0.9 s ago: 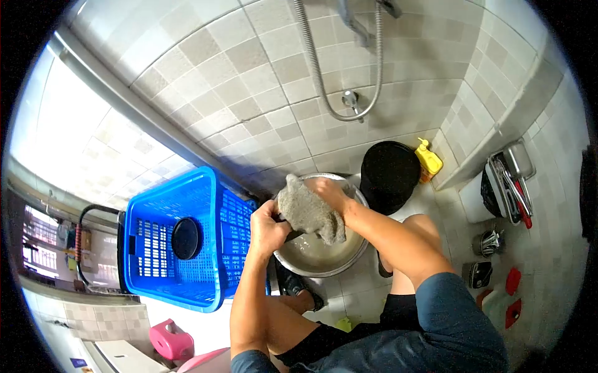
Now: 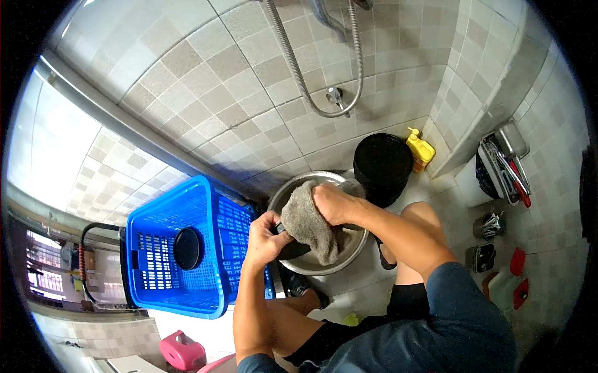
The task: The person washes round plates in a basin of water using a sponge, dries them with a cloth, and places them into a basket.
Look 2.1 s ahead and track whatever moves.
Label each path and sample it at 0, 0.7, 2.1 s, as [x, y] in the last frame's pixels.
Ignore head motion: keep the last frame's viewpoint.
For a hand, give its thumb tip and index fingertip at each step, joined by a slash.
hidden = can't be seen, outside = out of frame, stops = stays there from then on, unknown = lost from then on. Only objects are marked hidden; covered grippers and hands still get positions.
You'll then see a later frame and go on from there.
grey cloth: [308, 221] [319, 209] [301, 234]
large round black plate: [292, 245] [297, 238] [247, 185]
left hand: [294, 234]/[282, 230] [283, 235]/[268, 231] [220, 211]/[221, 193]
right hand: [310, 214]/[311, 209] [318, 215]/[312, 200] [303, 217]/[294, 214]

